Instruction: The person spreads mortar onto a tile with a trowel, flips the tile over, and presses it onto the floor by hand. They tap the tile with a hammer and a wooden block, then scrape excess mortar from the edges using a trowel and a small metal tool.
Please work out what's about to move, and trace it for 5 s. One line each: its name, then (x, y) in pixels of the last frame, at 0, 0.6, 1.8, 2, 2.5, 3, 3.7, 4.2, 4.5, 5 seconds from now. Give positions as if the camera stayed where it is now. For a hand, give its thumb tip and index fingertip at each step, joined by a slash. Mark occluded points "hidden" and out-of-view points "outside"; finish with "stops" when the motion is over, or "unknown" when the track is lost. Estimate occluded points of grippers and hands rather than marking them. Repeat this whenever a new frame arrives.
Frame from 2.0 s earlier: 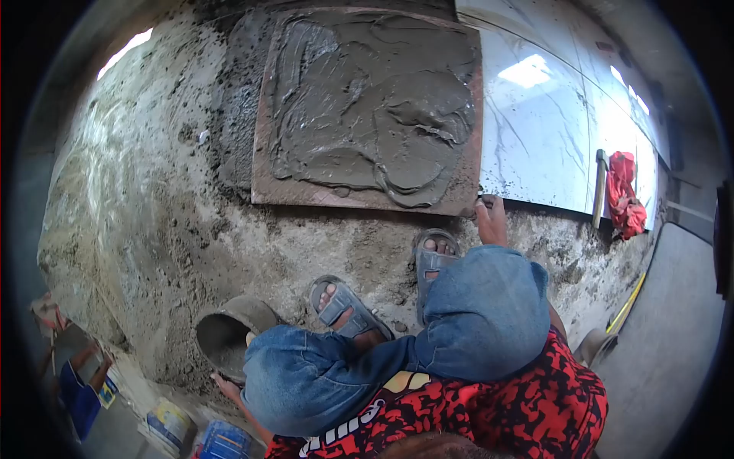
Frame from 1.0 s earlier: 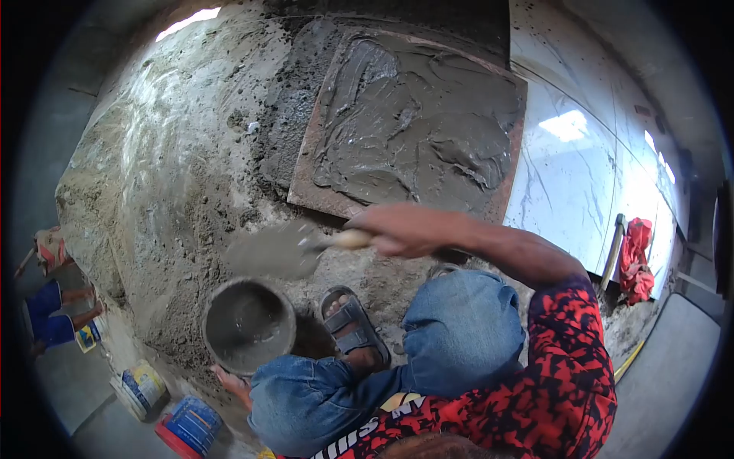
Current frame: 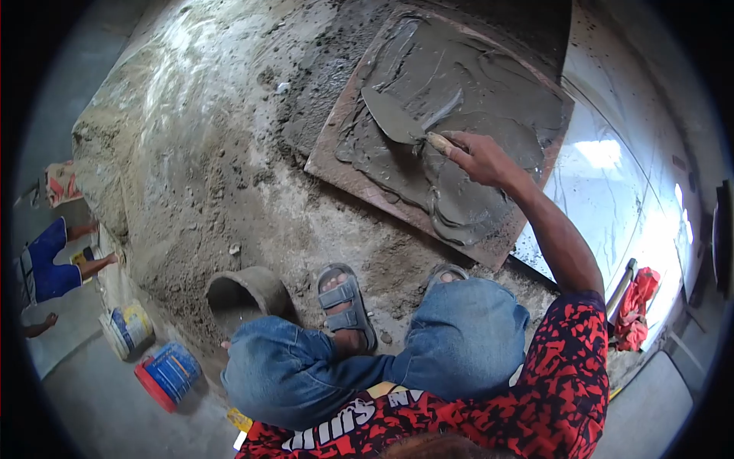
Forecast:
wooden-handled trowel: (409, 126) (401, 170) (534, 173) (531, 201) (547, 224) (539, 220) (496, 154) (558, 81) (489, 102) (475, 95)
grey mortar bucket: (248, 303) (247, 302) (259, 285) stops
left hand: (196, 315)/(205, 302) (198, 326)/(206, 312) (189, 300)/(196, 290) (188, 302)/(195, 292) (183, 298)/(189, 289) (180, 296)/(185, 287) (180, 237)/(182, 230) (190, 247)/(191, 237) (192, 239)/(195, 224) (244, 201)/(243, 192)
right hand: (447, 148)/(443, 135) (450, 177)/(441, 164) (559, 189)/(556, 173) (558, 211)/(553, 196) (566, 240)/(562, 222) (545, 256)/(546, 235) (493, 186)/(495, 169) (525, 156)/(543, 121) (487, 163)/(495, 143) (476, 152)/(486, 136)

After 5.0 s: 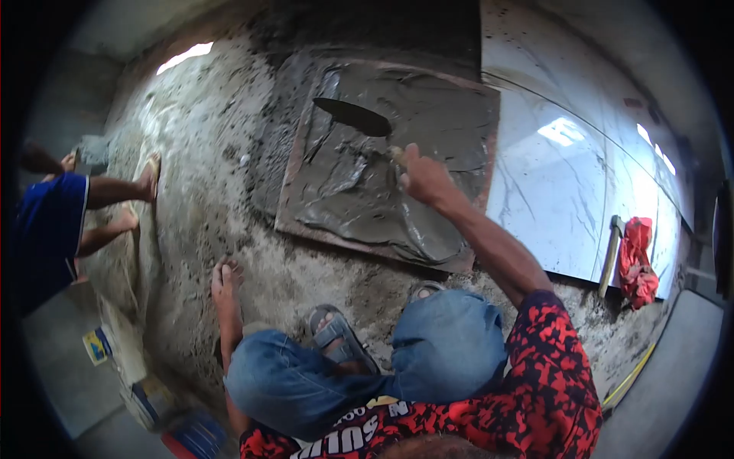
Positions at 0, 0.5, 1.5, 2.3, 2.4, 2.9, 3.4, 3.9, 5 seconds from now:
large white marble-pattern tile with brown back: (392, 158) (392, 158) (392, 158) (392, 158) (392, 158) (392, 158) (394, 158) (384, 157) (395, 49)
wooden-handled trowel: (373, 126) (382, 150) (413, 162) (547, 322) (544, 321) (549, 341) stops
left hand: (224, 262)/(225, 256) (269, 235)/(263, 227) (269, 219)/(268, 212) (275, 218)/(274, 215) (274, 217)/(274, 214) (273, 216)/(275, 218) (273, 214)/(276, 220) (223, 179)/(226, 176) (241, 67)/(234, 58)
right hand: (407, 172)/(413, 155) (399, 177)/(401, 179) (426, 205)/(439, 194) (531, 331)/(531, 333) (528, 331)/(530, 333) (524, 331)/(534, 331) (476, 262)/(468, 262) (525, 257)/(528, 238) (601, 117)/(598, 106)

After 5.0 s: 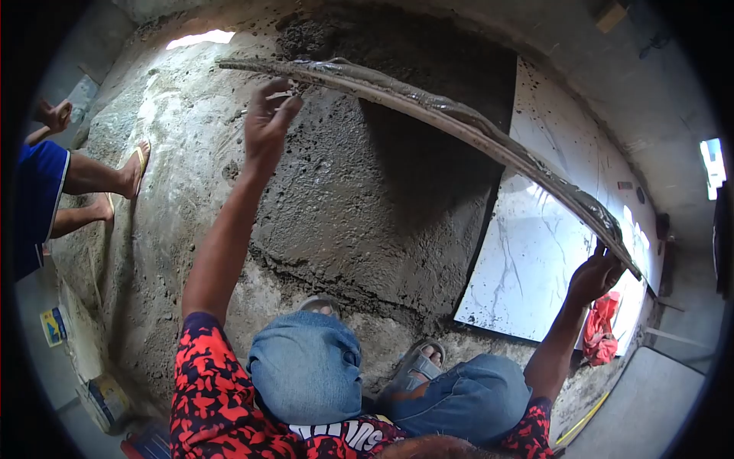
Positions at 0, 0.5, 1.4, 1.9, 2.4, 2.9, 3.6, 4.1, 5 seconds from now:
large white marble-pattern tile with brown back: (447, 118) (460, 113) (428, 162) (391, 205) (388, 198) (391, 201) (379, 197) (393, 194) (397, 200)
left hand: (293, 96)/(284, 78) (322, 73)/(321, 63) (302, 73)/(301, 88) (297, 136)/(291, 147) (301, 134)/(294, 144) (307, 138)/(297, 145) (312, 149)/(302, 142) (310, 148)/(300, 140) (385, 223)/(399, 176)
right hand: (617, 252)/(616, 239) (601, 219)/(602, 216) (562, 183)/(550, 193) (494, 203)/(486, 215) (492, 200)/(489, 210) (493, 209)/(491, 216) (460, 235)/(472, 215) (446, 242)/(466, 221) (569, 318)/(583, 317)

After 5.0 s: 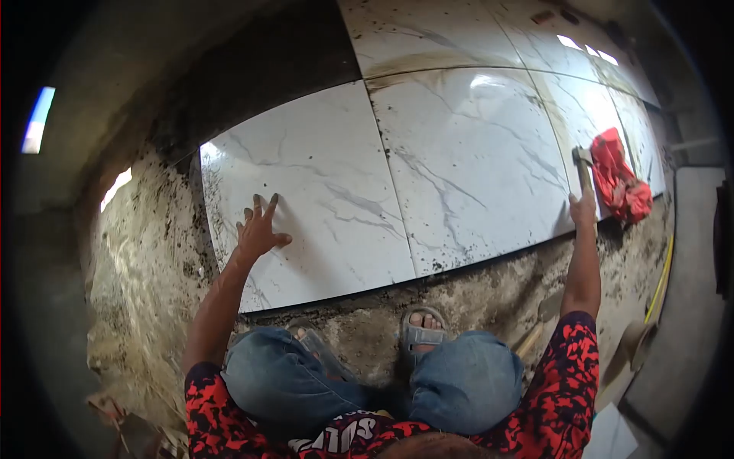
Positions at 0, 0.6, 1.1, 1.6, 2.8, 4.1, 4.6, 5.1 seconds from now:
wooden-handled hammer: (585, 180) (577, 173) (500, 167) (309, 51) (316, 213) (348, 193) (269, 180) (194, 333)
left hand: (287, 237)/(271, 191) (286, 239)/(273, 192) (286, 238)/(273, 192) (286, 239)/(272, 192) (287, 237)/(275, 193) (290, 236)/(277, 189) (291, 277)/(282, 248) (270, 376)/(271, 360)
right hand: (570, 191)/(587, 181) (571, 182)/(585, 177) (515, 145)/(516, 132) (312, 44)/(323, 38) (356, 199)/(357, 190) (372, 178)/(371, 172) (298, 178)/(299, 168) (212, 309)/(210, 300)

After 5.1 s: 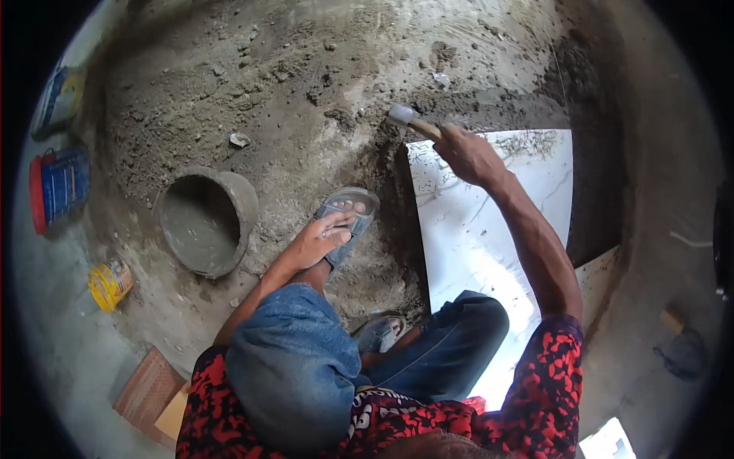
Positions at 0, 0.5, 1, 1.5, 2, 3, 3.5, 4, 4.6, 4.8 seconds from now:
wooden-handled hammer: (434, 132) (511, 130) (461, 139) (445, 111) (468, 130) (529, 139) (552, 133) (559, 138) (589, 140) (580, 121)
left hand: (347, 231)/(353, 211) (352, 215)/(352, 198) (344, 207)/(348, 194) (335, 201)/(337, 189) (340, 199)/(341, 186) (325, 196)/(325, 183) (324, 203)/(326, 189) (335, 193)/(336, 180) (338, 192)/(339, 180) (321, 189)/(322, 178)
right hand: (441, 143)/(451, 142) (511, 137)/(521, 135) (472, 149)/(481, 144) (453, 115)/(466, 114) (468, 136)/(478, 137) (525, 141)/(531, 134) (548, 134)/(554, 129) (557, 138)/(559, 132) (581, 134)/(583, 129) (573, 115)/(574, 119)

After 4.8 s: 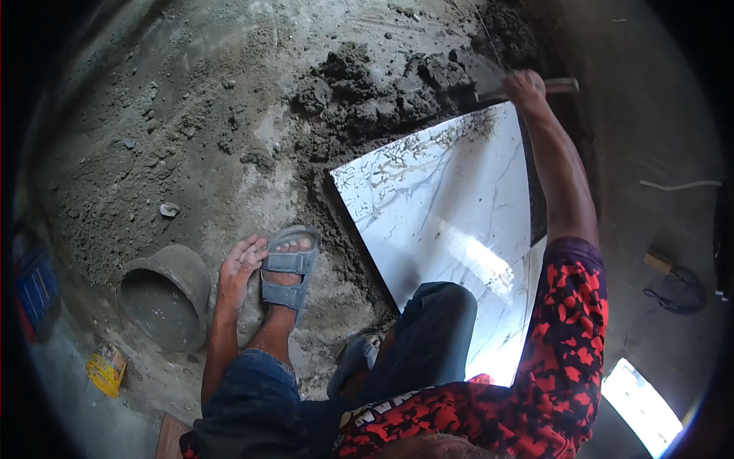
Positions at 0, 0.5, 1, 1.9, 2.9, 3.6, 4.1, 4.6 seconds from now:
wooden-handled trowel: hidden hidden hidden hidden hidden hidden (410, 416) (375, 394)
wooden-handled hammer: (522, 90) (473, 119) (426, 127) (482, 160) (204, 161) (221, 216) stops
left hand: (254, 251)/(255, 232) (260, 251)/(263, 232) (268, 249)/(269, 230) (306, 230)/(312, 217) (206, 185)/(189, 160) outside outside/(163, 455) outside/(337, 435)
right hand: (513, 85)/(515, 89) (467, 121)/(473, 110) (418, 138)/(429, 128) (485, 176)/(494, 173) (352, 243)/(347, 230) (411, 393)/(400, 380) (408, 443)/(404, 439) (362, 387)/(358, 393)

